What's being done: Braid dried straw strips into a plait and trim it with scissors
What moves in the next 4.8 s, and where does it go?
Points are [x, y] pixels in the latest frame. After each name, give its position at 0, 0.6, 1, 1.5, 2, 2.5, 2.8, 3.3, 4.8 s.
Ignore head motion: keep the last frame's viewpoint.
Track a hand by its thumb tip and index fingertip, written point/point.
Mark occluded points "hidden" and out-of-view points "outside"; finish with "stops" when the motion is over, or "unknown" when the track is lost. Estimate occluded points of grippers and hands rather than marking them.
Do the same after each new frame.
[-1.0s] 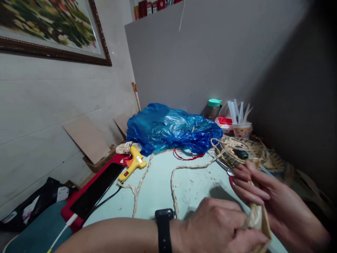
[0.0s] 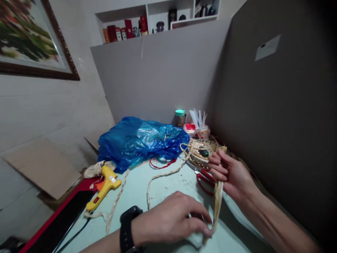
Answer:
dried straw husk strip: [218, 197] [208, 173] [207, 170] [203, 168] [199, 167] [199, 180] [195, 178] [197, 185] [193, 186]
left hand: [214, 231]/[214, 231] [208, 186]/[210, 188] [208, 174]/[208, 186] unknown
right hand: [214, 149]/[222, 160] [213, 150]/[221, 169] [211, 150]/[207, 148] unknown

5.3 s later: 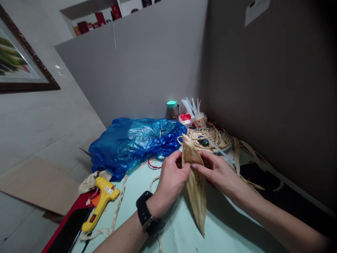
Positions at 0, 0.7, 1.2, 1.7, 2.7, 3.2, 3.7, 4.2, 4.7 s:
dried straw husk strip: [195, 183] [197, 185] [197, 183] [195, 179] [188, 156] [200, 183] [200, 185] [197, 186] [201, 185]
left hand: [191, 165]/[192, 163] [187, 168]/[191, 169] [189, 165]/[191, 166] [188, 164]/[193, 166] [193, 164]/[192, 154] [193, 159]/[193, 157] [194, 163]/[192, 159] [196, 167]/[193, 165] [194, 161]/[193, 152]
right hand: [191, 165]/[192, 164] [194, 169]/[194, 168] [194, 165]/[193, 168] [192, 168]/[196, 172] [194, 155]/[198, 176] [191, 160]/[193, 168] [189, 164]/[192, 168] [189, 168]/[191, 172] [193, 163]/[194, 168]

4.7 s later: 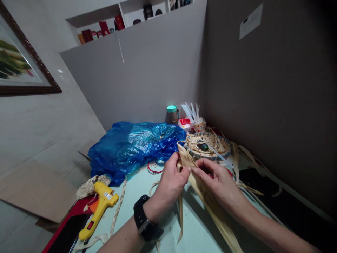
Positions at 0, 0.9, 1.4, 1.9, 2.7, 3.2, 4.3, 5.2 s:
dried straw husk strip: [200, 190] [197, 190] [195, 192] [154, 165] [187, 184] [189, 161] [177, 179] [187, 187]
left hand: [194, 166]/[193, 157] [188, 169]/[191, 164] [189, 156]/[187, 164] [145, 139]/[142, 148] [189, 159]/[191, 160] [181, 156]/[186, 158] [189, 159]/[186, 163] [193, 159]/[192, 166]
right hand: [192, 168]/[193, 172] [190, 167]/[192, 175] [187, 167]/[192, 178] [188, 176]/[190, 191] [186, 168]/[185, 164] [193, 160]/[195, 171] [194, 161]/[201, 176] [192, 164]/[197, 183]

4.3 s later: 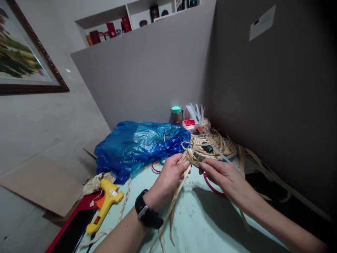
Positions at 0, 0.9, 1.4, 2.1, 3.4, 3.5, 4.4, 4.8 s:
dried straw husk strip: [182, 180] [192, 188] [197, 187] [201, 183] [161, 198] [143, 190] [145, 184] [173, 184]
red twist tie: [156, 171] [156, 171] [156, 171] [156, 171] [156, 171] [156, 171] [166, 152] [179, 150]
left hand: [195, 161]/[192, 165] [199, 161]/[198, 168] [197, 157]/[199, 165] [202, 161]/[203, 175] [173, 150]/[169, 165] [151, 143]/[148, 155] [147, 151]/[150, 158] [174, 151]/[179, 157]
right hand: [200, 163]/[207, 178] [198, 165]/[203, 185] [198, 164]/[200, 177] [203, 161]/[197, 157] [199, 144]/[191, 144] [192, 146]/[188, 147] [176, 158]/[177, 166] [188, 150]/[186, 157]

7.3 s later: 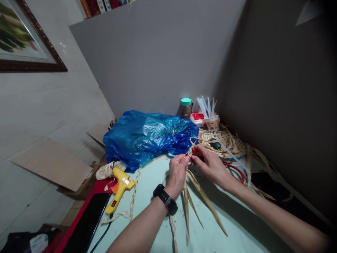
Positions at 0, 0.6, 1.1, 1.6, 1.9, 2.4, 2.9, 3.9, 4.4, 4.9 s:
dried straw husk strip: [190, 184] [193, 188] [191, 189] [197, 191] [196, 195] [193, 198] [198, 202] [209, 203] [206, 199] [200, 196]
red twist tie: [192, 153] [196, 156] [197, 159] [192, 160] [192, 160] [192, 161] [193, 161] [193, 160] [192, 161] [191, 162]
left hand: [190, 156]/[186, 166] [191, 158]/[193, 165] [197, 161]/[197, 166] [197, 170]/[190, 165] [197, 170]/[191, 169] [199, 175]/[196, 173] [198, 179]/[196, 174] [200, 175]/[202, 185] [200, 173]/[196, 177] [198, 180]/[195, 176]
right hand: [193, 156]/[195, 157] [199, 157]/[200, 152] [195, 167]/[189, 166] [197, 170]/[193, 171] [194, 176]/[196, 174] [197, 175]/[196, 176] [194, 171]/[197, 180] [198, 171]/[197, 177] [196, 176]/[194, 178] [195, 173]/[195, 172]

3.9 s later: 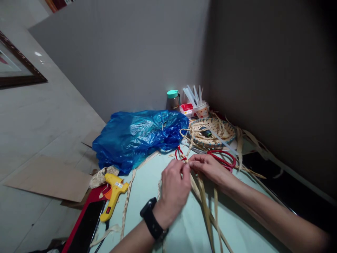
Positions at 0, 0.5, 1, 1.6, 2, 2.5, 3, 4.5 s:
dried straw husk strip: [201, 193] [198, 190] [193, 188] [190, 194] [181, 192] [193, 194] [185, 172] [194, 194]
red twist tie: [180, 153] [180, 154] [179, 155] [178, 155] [178, 155] [180, 157] [179, 158] [177, 160]
left hand: [190, 167]/[192, 177] [190, 165]/[188, 170] [188, 173]/[186, 169] [187, 167]/[186, 173] [188, 168]/[186, 170] [184, 171]/[188, 180] [206, 193]/[209, 189] [187, 172]/[186, 179]
right hand: [188, 163]/[189, 170] [187, 169]/[186, 170] [186, 166]/[186, 165] [188, 168]/[192, 178] [186, 166]/[188, 169] [185, 167]/[191, 177] [182, 166]/[182, 177] [185, 177]/[188, 187]

